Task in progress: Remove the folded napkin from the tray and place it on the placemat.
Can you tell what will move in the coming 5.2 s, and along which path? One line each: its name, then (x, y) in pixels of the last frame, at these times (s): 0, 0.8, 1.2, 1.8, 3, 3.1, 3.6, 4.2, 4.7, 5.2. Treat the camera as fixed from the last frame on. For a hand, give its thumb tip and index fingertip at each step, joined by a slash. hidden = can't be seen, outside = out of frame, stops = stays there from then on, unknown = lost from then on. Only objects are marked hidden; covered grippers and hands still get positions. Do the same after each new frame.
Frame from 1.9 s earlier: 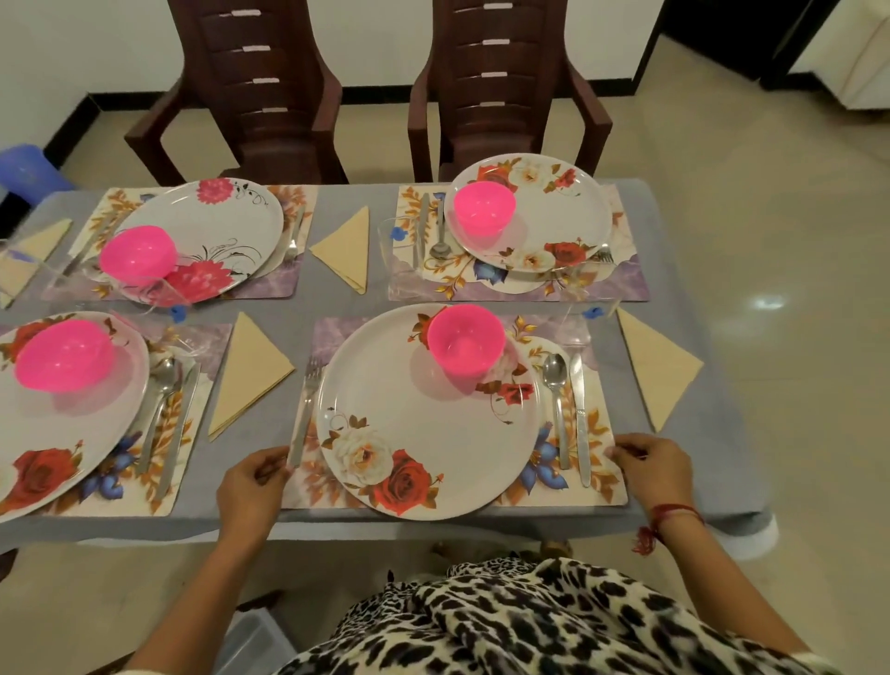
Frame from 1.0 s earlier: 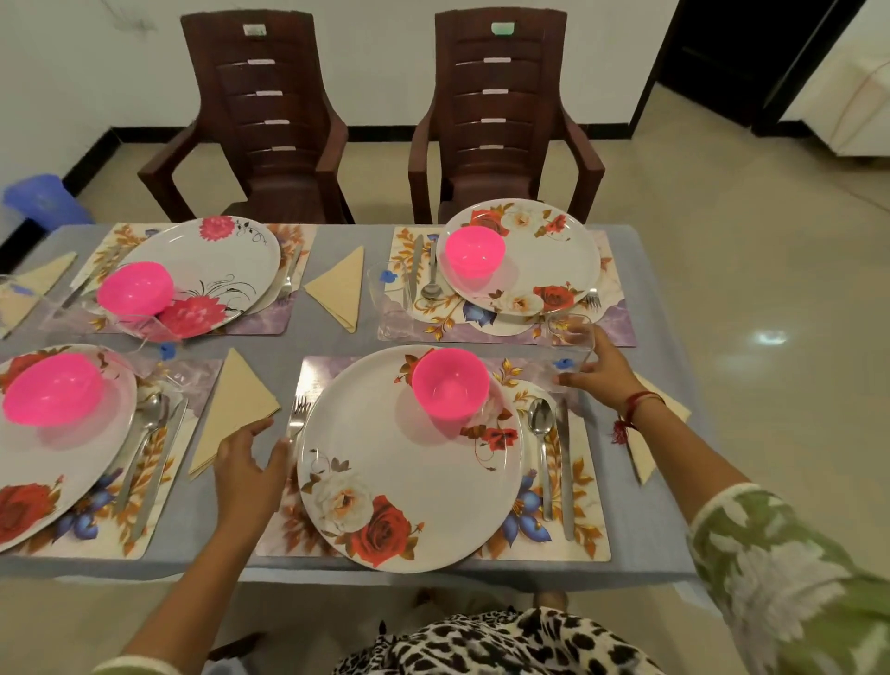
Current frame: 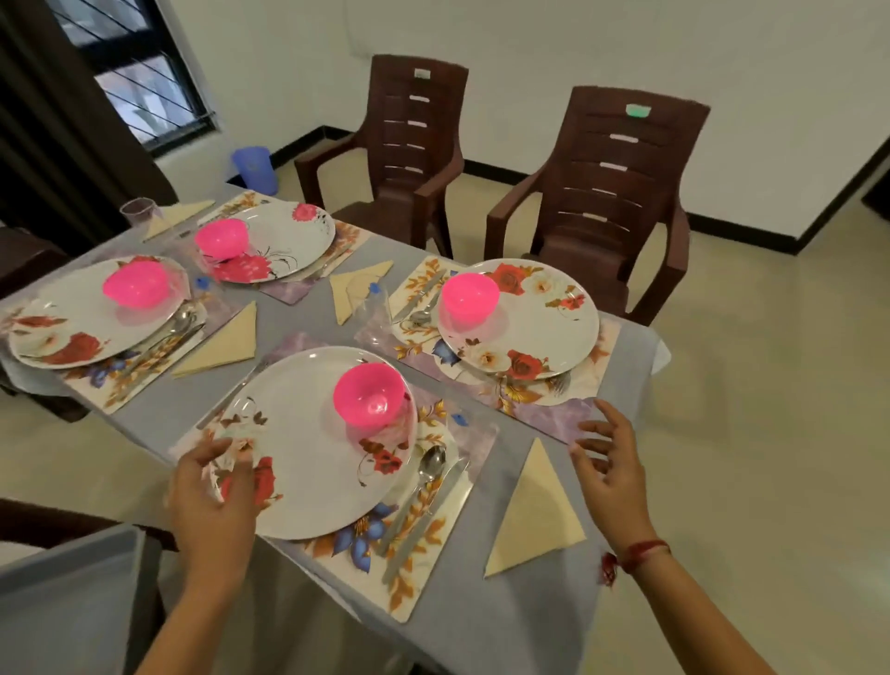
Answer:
floral placemat: (494, 348) (494, 348) (494, 348) (494, 348) (498, 321) (498, 319) (499, 313) (512, 296) (515, 287) (515, 277)
left hand: (243, 452)/(227, 440) (503, 472)/(481, 464) (561, 416)/(547, 409) (553, 372)/(539, 374) (586, 366)/(588, 388) (589, 365)/(590, 386) (602, 383)/(596, 388) (614, 371)/(615, 385) (606, 366)/(603, 376) (615, 370)/(611, 382)
right hand: (573, 445)/(591, 402) (713, 340)/(724, 300) (685, 284)/(682, 253) (559, 215)/(542, 198) (419, 277)/(400, 283) (424, 277)/(405, 284) (410, 274)/(405, 281) (433, 280)/(427, 280) (428, 278)/(424, 281) (434, 292)/(443, 283)

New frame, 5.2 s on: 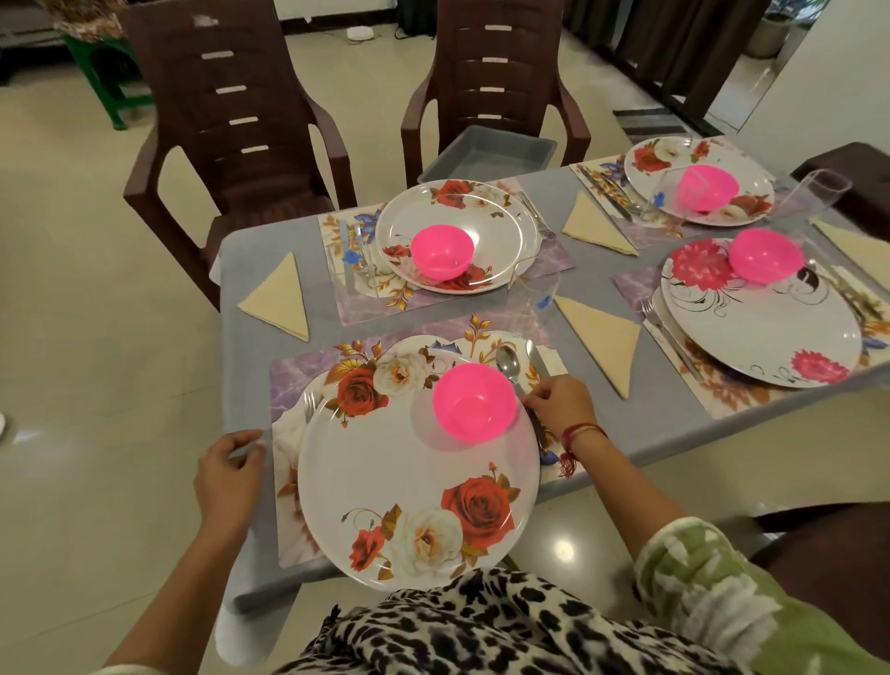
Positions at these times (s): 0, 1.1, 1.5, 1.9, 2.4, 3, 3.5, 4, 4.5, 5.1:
white plate with roses: (419, 469) (419, 469) (419, 469) (419, 469) (429, 474) (435, 452) (429, 440) stops
steel fork: (309, 411) (309, 411) (309, 411) (309, 411) (309, 411) (309, 411) (309, 411) (309, 411) (301, 452) (295, 458)
left hand: (254, 441)/(256, 431) (211, 460)/(204, 445) (199, 452)/(194, 436) (201, 439)/(195, 422) (290, 460)/(294, 443) (305, 448)/(312, 437) (305, 438)/(306, 431) (299, 477)/(289, 463) (309, 473)/(306, 485) (306, 488)/(302, 493)
right hand: (531, 396)/(535, 412) (517, 334)/(560, 278) (506, 324)/(524, 285) (533, 317)/(577, 287) (486, 556)/(481, 525) (510, 534)/(503, 501) (504, 517)/(500, 489) (528, 472)/(527, 434) (551, 416)/(553, 403) (547, 411)/(548, 406)

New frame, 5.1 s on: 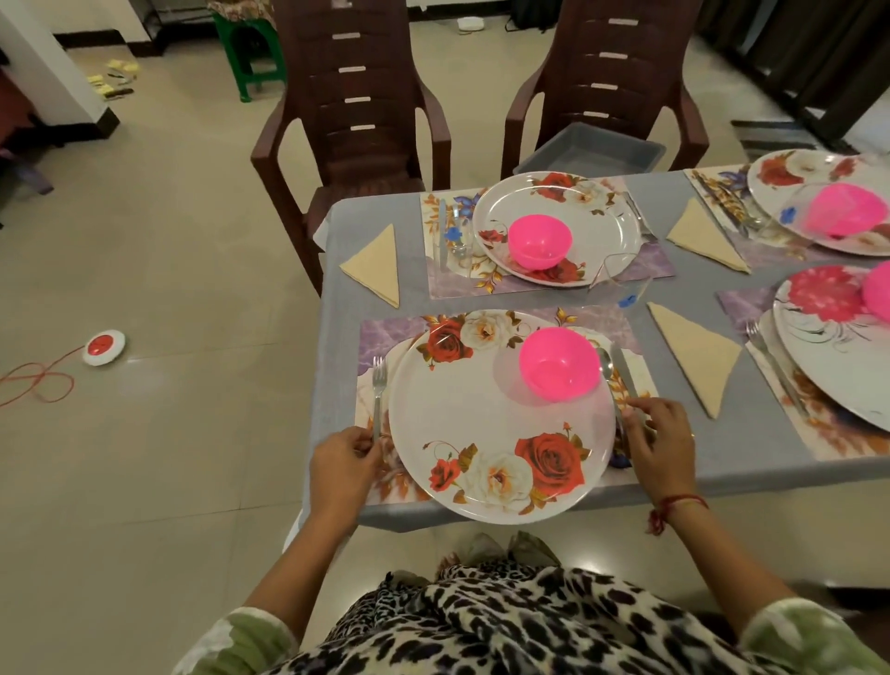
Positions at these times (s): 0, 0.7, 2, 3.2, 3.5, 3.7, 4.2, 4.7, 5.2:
white plate with roses: (502, 416) (499, 415) (488, 366) stops
left hand: (383, 435)/(378, 440) (365, 421)/(360, 413) (414, 371)/(388, 337) (822, 255)/(801, 223) outside outside outside outside outside
right hand: (627, 409)/(626, 407) (554, 507)/(557, 480) (676, 406)/(691, 380) outside outside outside outside outside outside

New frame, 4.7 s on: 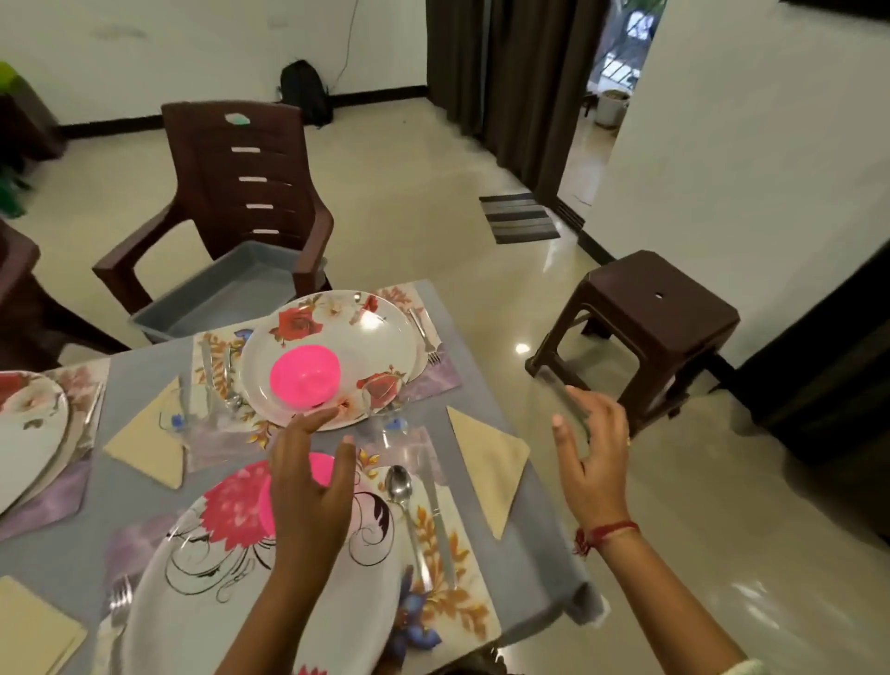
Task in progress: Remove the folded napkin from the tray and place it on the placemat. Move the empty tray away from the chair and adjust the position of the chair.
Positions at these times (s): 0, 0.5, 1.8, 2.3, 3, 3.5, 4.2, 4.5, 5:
left hand: (348, 441)/(340, 412) (383, 408)/(369, 384) (484, 247)/(467, 242) (404, 191)/(392, 186) (311, 156)/(297, 150) (248, 140)/(236, 138) (261, 104)/(251, 101) (263, 100)/(252, 98) (245, 114)/(234, 115)
right hand: (561, 411)/(564, 387) (576, 383)/(573, 357) (553, 215)/(537, 209) (458, 165)/(445, 163) (340, 124)/(328, 131) (277, 87)/(266, 93) (256, 61)/(243, 70) (261, 73)/(247, 78) (237, 66)/(219, 67)

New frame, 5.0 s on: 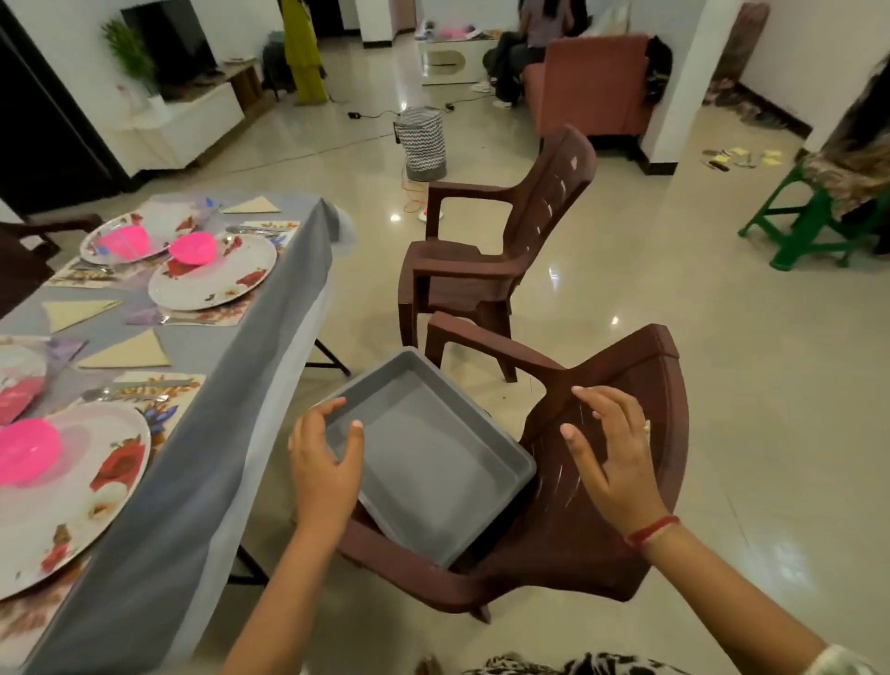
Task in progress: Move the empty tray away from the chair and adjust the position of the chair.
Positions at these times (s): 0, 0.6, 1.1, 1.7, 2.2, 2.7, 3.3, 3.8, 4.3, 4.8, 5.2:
brown plastic armchair: (528, 480) (528, 480) (528, 480) (505, 458) (476, 445) (436, 422) (424, 411) (424, 379) stops
left hand: (357, 420)/(349, 400) (393, 473)/(377, 448) (447, 488)/(414, 466) (698, 511)/(588, 482) (677, 436)/(591, 463) (572, 380)/(517, 417) (541, 340)/(503, 382) (568, 229)/(519, 235) (603, 146)/(566, 147) (606, 151)/(562, 146) (575, 155)/(538, 148)
right hand: (572, 419)/(574, 384) (581, 427)/(574, 386) (627, 439)/(608, 394) (660, 420)/(635, 406) (608, 376)/(598, 370) (537, 339)/(525, 331) (506, 311)/(498, 307) (573, 201)/(545, 178) (587, 132)/(567, 119) (591, 148)/(563, 147) (568, 145)/(542, 146)

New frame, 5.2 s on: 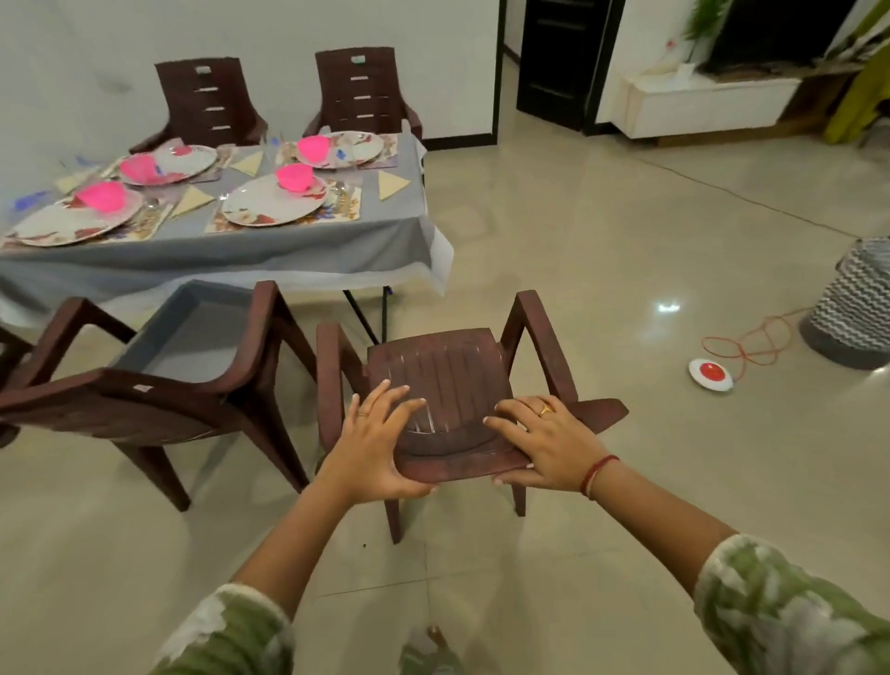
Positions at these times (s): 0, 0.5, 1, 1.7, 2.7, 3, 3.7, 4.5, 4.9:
brown plastic armchair: (459, 418) (432, 363) (410, 335) (397, 329) (391, 315) (391, 315) (391, 315) hidden hidden
left hand: (437, 487)/(423, 399) (403, 393)/(386, 332) (378, 345)/(361, 307) (361, 330)/(344, 301) (372, 239)/(342, 223) (430, 203)/(390, 199) (446, 129)/(414, 132) (448, 78)/(427, 78) (425, 58)/(406, 61)
right hand: (493, 471)/(493, 418) (446, 377)/(450, 347) (415, 327)/(421, 310) (414, 306)/(412, 295) (446, 224)/(439, 214) (486, 181)/(473, 178) (480, 96)/(465, 101) (467, 43)/(453, 49) (443, 26)/(432, 31)

